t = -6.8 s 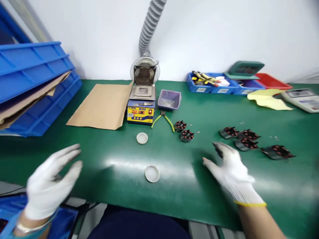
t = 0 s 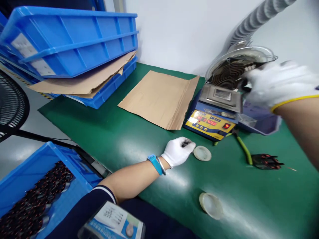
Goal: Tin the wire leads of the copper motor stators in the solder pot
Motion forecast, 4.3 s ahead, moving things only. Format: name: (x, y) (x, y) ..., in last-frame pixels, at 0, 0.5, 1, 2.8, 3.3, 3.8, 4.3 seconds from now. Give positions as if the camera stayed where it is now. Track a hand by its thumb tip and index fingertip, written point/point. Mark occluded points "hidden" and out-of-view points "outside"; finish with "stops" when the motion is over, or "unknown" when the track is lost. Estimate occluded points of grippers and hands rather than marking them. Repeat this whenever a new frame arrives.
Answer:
copper-wound motor stator: (248, 82) (242, 79) (221, 155) (151, 140) stops
copper-wound motor stator: (265, 161) (265, 161) (265, 161) hidden hidden (222, 181) (237, 189)
left hand: (195, 144)/(192, 146) (195, 144)/(193, 147) (206, 151)/(203, 150) (188, 142)/(185, 158) (196, 145)/(213, 164) (232, 194)/(232, 178) (214, 161)/(206, 165)
right hand: (238, 72)/(249, 81) (246, 64)/(247, 88) (202, 157)/(218, 140) unknown

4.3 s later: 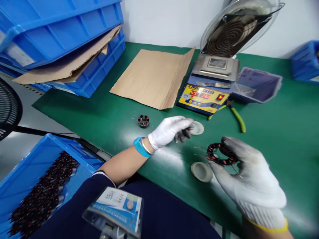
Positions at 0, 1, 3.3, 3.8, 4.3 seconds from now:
copper-wound motor stator: (222, 153) (213, 132) hidden hidden (154, 130)
left hand: (201, 130)/(194, 136) (177, 114)/(178, 122) (191, 123)/(188, 127) (193, 123)/(190, 125) (204, 210)/(200, 197)
right hand: (210, 158)/(218, 144) (208, 134)/(213, 119) unknown

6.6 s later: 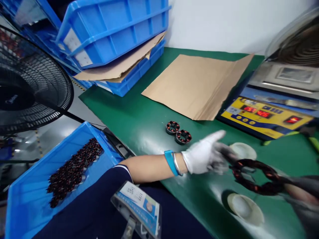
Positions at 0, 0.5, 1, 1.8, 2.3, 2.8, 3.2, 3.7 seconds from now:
copper-wound motor stator: hidden (257, 190) (239, 183) (296, 174) (268, 159) (313, 156) (267, 152) hidden
left hand: (224, 137)/(229, 156) (253, 162)/(264, 174) (244, 155)/(266, 194) (228, 135)/(227, 146) (252, 172)/(241, 174) (264, 201)/(247, 191) (263, 195)/(245, 188) (256, 188)/(244, 179)

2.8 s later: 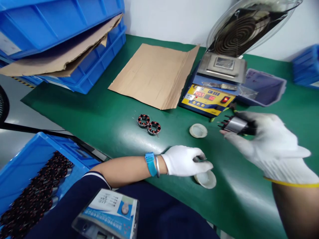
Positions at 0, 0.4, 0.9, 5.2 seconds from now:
copper-wound motor stator: (237, 125) (213, 129) hidden (157, 117)
left hand: (214, 168)/(204, 163) (213, 164)/(203, 161) (208, 159)/(201, 154) (178, 117)/(186, 139)
right hand: (222, 130)/(234, 116) (214, 128)/(211, 122) unknown

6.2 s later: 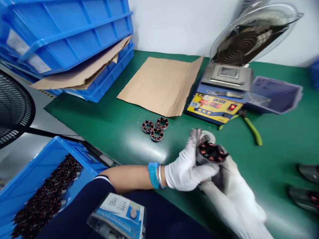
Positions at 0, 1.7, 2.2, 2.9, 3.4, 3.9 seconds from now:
copper-wound motor stator: (211, 155) (227, 143) (221, 139) (239, 56) (262, 43) (259, 95)
left hand: (227, 178)/(202, 127) (230, 190)/(208, 181) (226, 194)/(208, 184) (219, 163)/(205, 161) (220, 165)/(206, 162) (226, 174)/(216, 158)

